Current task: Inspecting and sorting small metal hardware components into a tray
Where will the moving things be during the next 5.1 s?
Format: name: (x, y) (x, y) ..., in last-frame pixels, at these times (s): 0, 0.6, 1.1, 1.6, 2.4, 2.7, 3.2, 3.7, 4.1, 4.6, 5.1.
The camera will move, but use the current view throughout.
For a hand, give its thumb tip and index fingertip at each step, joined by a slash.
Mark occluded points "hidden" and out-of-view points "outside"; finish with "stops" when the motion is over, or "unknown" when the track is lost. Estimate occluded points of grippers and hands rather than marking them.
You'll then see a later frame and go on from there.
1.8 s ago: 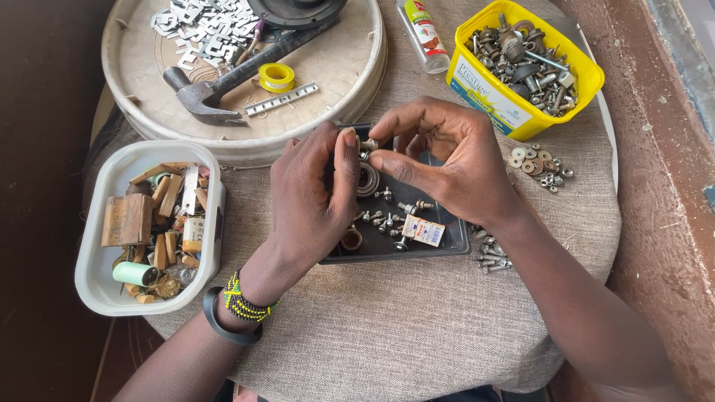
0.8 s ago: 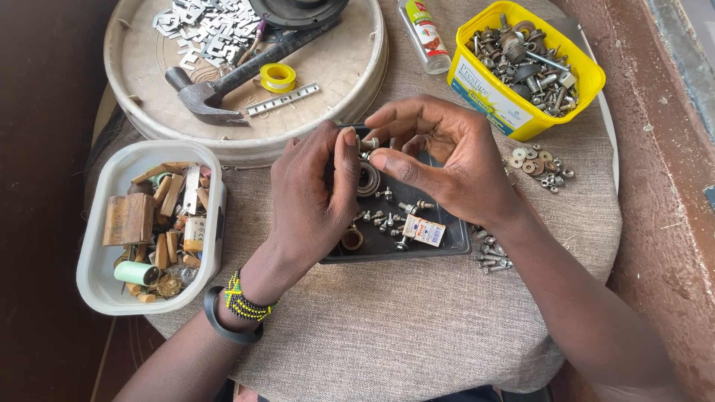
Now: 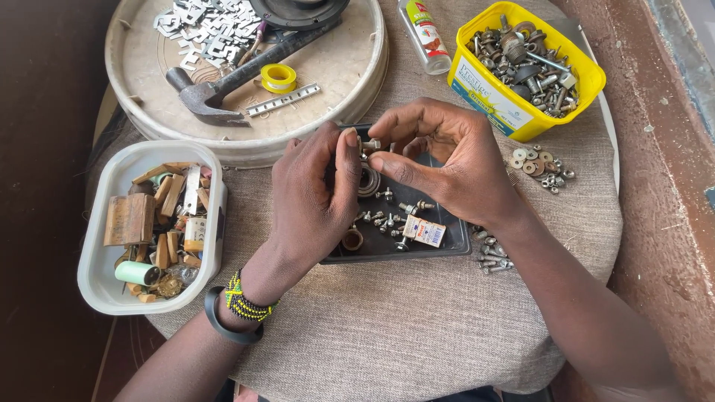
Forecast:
short silver bolt: (366, 145) (366, 146) (367, 145) (366, 147) (367, 144) (366, 144) (368, 146) (367, 145) (368, 147) (371, 145) (378, 154)
small silver hex nut: (377, 144) (377, 145) (377, 143) (378, 146) (377, 143) (377, 143) (379, 146) (378, 144) (376, 146) (480, 168) (557, 184)
right hand: (372, 162)/(374, 137) (372, 165)/(372, 137) (375, 153)/(367, 137) (376, 156)/(373, 138) (374, 157)/(370, 136) (374, 153)/(368, 137) (374, 161)/(376, 136) (373, 164)/(367, 126) (375, 160)/(370, 139) (525, 105)/(529, 109) (557, 187)/(562, 174)

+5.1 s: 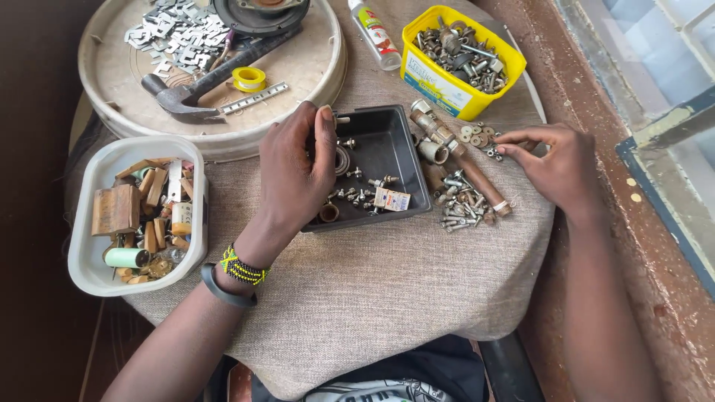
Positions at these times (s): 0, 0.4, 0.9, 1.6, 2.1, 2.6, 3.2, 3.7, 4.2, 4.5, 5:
short silver bolt: (343, 119) (348, 124) (343, 118) (360, 120) (361, 123) (361, 135) (361, 132) (361, 128) (360, 126) stops
left hand: (325, 112)/(318, 146) (333, 118)/(325, 148) (325, 113)/(325, 138) (342, 123)/(342, 136) (345, 125)/(347, 134) (346, 125)/(338, 156) (340, 121)/(335, 156) (345, 126)/(341, 151) (345, 126)/(339, 151) (347, 125)/(342, 136) (349, 129)/(346, 136)
right hand: (499, 151)/(501, 140) (464, 132)/(461, 130) (337, 129)/(332, 109) (355, 135)/(357, 113) (355, 134)/(358, 116) (355, 142)/(360, 126) (355, 140)/(358, 124) (359, 135)/(362, 119) stops

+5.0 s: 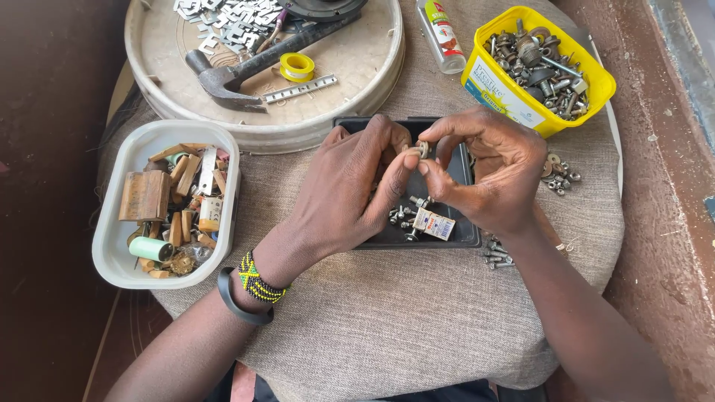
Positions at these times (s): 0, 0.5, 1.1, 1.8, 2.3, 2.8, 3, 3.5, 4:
short silver bolt: (417, 151) (415, 150) (415, 149) (411, 143) (423, 156) (429, 166) (433, 169) hidden hidden
tarnished metal washers: (423, 150) (423, 150) (424, 149) (430, 144) (550, 158) hidden hidden hidden hidden
left hand: (411, 158)/(403, 161) (412, 154)/(398, 155) (415, 156)/(399, 156) (397, 144)/(382, 171) (413, 154)/(393, 179) (421, 165)/(397, 187) (423, 171)/(405, 189) (472, 272)/(446, 251) (421, 171)/(391, 199)
right hand: (420, 156)/(427, 138) (420, 157)/(427, 137) (423, 157)/(426, 139) (431, 152)/(434, 133) (556, 156)/(568, 152) (556, 166)/(563, 157) (581, 157)/(583, 155) (477, 261)/(489, 254) (538, 235)/(538, 216)

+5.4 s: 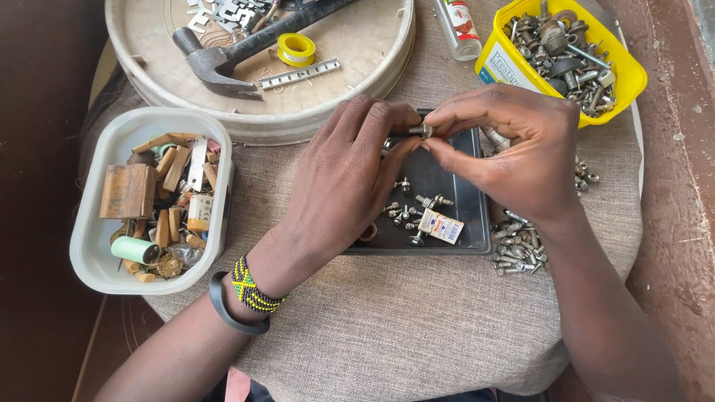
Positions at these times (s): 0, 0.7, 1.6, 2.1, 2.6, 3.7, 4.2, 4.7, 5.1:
bolt with nut and washers: (421, 131) (412, 151) (426, 131) (418, 133) (420, 133) (419, 138) stops
left hand: (416, 141)/(410, 124) (410, 166)/(406, 138) (425, 141)/(426, 111) (420, 140)/(413, 126) (400, 136)/(418, 122) (403, 139)/(419, 126) (404, 139)/(426, 137) (405, 140)/(421, 133) (410, 144)/(422, 128)
right hand: (424, 130)/(430, 118) (411, 146)/(419, 138) (428, 126)/(449, 69) (433, 130)/(422, 116) (429, 136)/(425, 130) (424, 141)/(416, 131) (423, 143)/(423, 129) (424, 149)/(429, 136) (425, 141)/(422, 132)

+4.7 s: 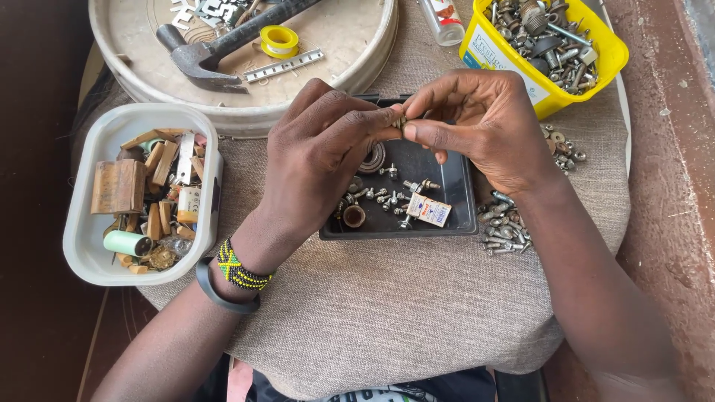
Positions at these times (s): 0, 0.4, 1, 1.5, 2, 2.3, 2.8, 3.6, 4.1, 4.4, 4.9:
left hand: (382, 121)/(396, 113) (386, 124)/(397, 106) (384, 120)/(396, 108) (391, 122)/(394, 113) (380, 113)/(396, 125) (377, 116)/(394, 122) (384, 115)/(394, 113) (396, 122)/(392, 114) stops
right hand: (404, 130)/(408, 117) (404, 121)/(401, 113) (404, 135)/(404, 110) (403, 132)/(411, 108) (411, 126)/(396, 108) (402, 133)/(405, 109) (406, 129)/(402, 102) (414, 117)/(412, 98) (407, 113)/(406, 110) (406, 124)/(397, 98) (404, 116)/(403, 104)

